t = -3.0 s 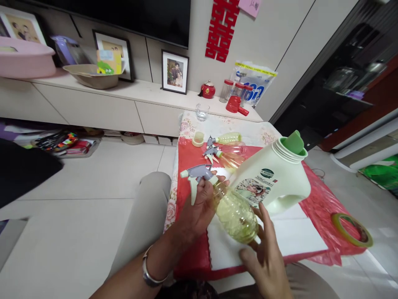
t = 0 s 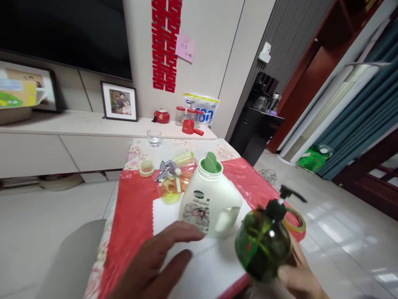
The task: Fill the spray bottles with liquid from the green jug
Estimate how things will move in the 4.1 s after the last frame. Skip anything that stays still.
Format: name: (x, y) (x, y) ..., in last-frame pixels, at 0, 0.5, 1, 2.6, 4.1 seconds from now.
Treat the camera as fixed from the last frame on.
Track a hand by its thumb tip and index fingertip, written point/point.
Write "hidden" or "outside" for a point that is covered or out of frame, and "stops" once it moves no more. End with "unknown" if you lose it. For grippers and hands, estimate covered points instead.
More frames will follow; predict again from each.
dark green round bottle: (262, 244) outside outside (234, 154) (241, 157)
black pump head: (281, 202) (199, 260) (169, 263) (145, 223) (146, 221)
left hand: (191, 257)/(196, 239) outside/(208, 278) outside/(185, 259) (145, 226)/(151, 215) (144, 226)/(150, 216)
right hand: (280, 265)/(265, 217) (188, 287)/(180, 261) (199, 291)/(191, 253) (249, 156)/(218, 145) (247, 167)/(228, 139)

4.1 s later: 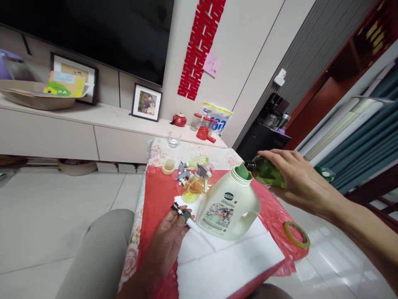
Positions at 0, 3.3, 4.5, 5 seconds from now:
dark green round bottle: (269, 170) (181, 180) (176, 180) (176, 180)
black pump head: (183, 213) (184, 166) stops
orange spray bottle: hidden (201, 185) hidden (197, 174)
left hand: (185, 216)/(184, 209) (188, 191)/(181, 166) (186, 190)/(189, 176) (189, 195)/(195, 181)
right hand: (272, 179)/(259, 155) (257, 231)/(268, 219) unknown

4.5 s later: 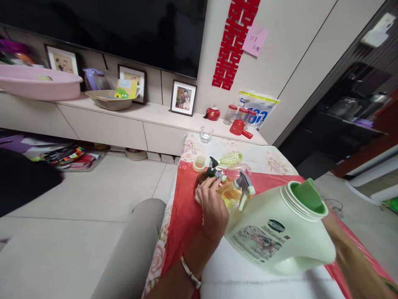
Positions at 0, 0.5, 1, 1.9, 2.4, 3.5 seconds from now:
orange spray bottle: hidden (231, 180) (232, 178) (261, 176) stops
pink spray bottle: (236, 172) (236, 172) (236, 172) (236, 172) (232, 171) (228, 173)
left hand: (216, 194)/(220, 180) (218, 200)/(227, 186) (232, 200)/(229, 184) (229, 199)/(226, 184) stops

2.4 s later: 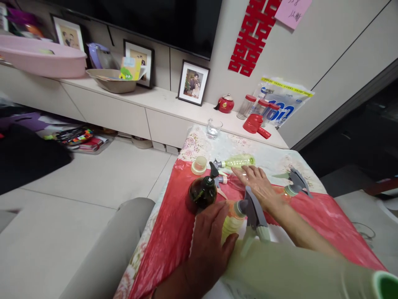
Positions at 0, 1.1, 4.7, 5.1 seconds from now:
pink spray bottle: (239, 179) (229, 188) stops
slim yellow-green spray bottle: (239, 162) (236, 162) (266, 207) (266, 207)
left hand: (230, 229)/(227, 207) (232, 231)/(227, 207) outside outside
right hand: (247, 185)/(234, 169) (239, 172)/(240, 162) outside unknown

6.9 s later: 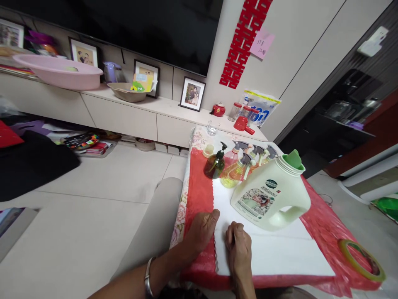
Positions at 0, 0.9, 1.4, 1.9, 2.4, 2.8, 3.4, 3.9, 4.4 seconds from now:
dark green round bottle: (214, 166) (214, 166) (218, 163) (228, 216) (232, 267) (234, 248) (248, 245) (251, 241) (246, 219)
black pump head: (222, 149) (222, 149) (223, 150) (229, 189) (242, 228) (238, 214) (209, 157) (214, 171) (217, 169)
left hand: (219, 208)/(209, 227) (219, 192)/(220, 190) (221, 174)/(212, 148) (230, 234)/(220, 193) (246, 243)/(255, 229) (251, 246)/(249, 217) (215, 155)/(214, 159) (216, 174)/(211, 169) (252, 246)/(248, 198)
right hand: (237, 223)/(231, 244) (243, 230)/(229, 233) (256, 241)/(241, 233) (222, 231)/(243, 206) (238, 256)/(226, 225) (240, 281)/(239, 217) (250, 264)/(260, 223) (252, 256)/(265, 223) (255, 248)/(269, 221)

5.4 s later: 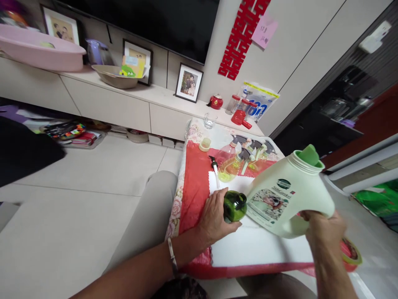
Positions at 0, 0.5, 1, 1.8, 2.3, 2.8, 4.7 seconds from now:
pale green detergent jug: (289, 197) (306, 216) (329, 241) (318, 231) (311, 229) hidden hidden

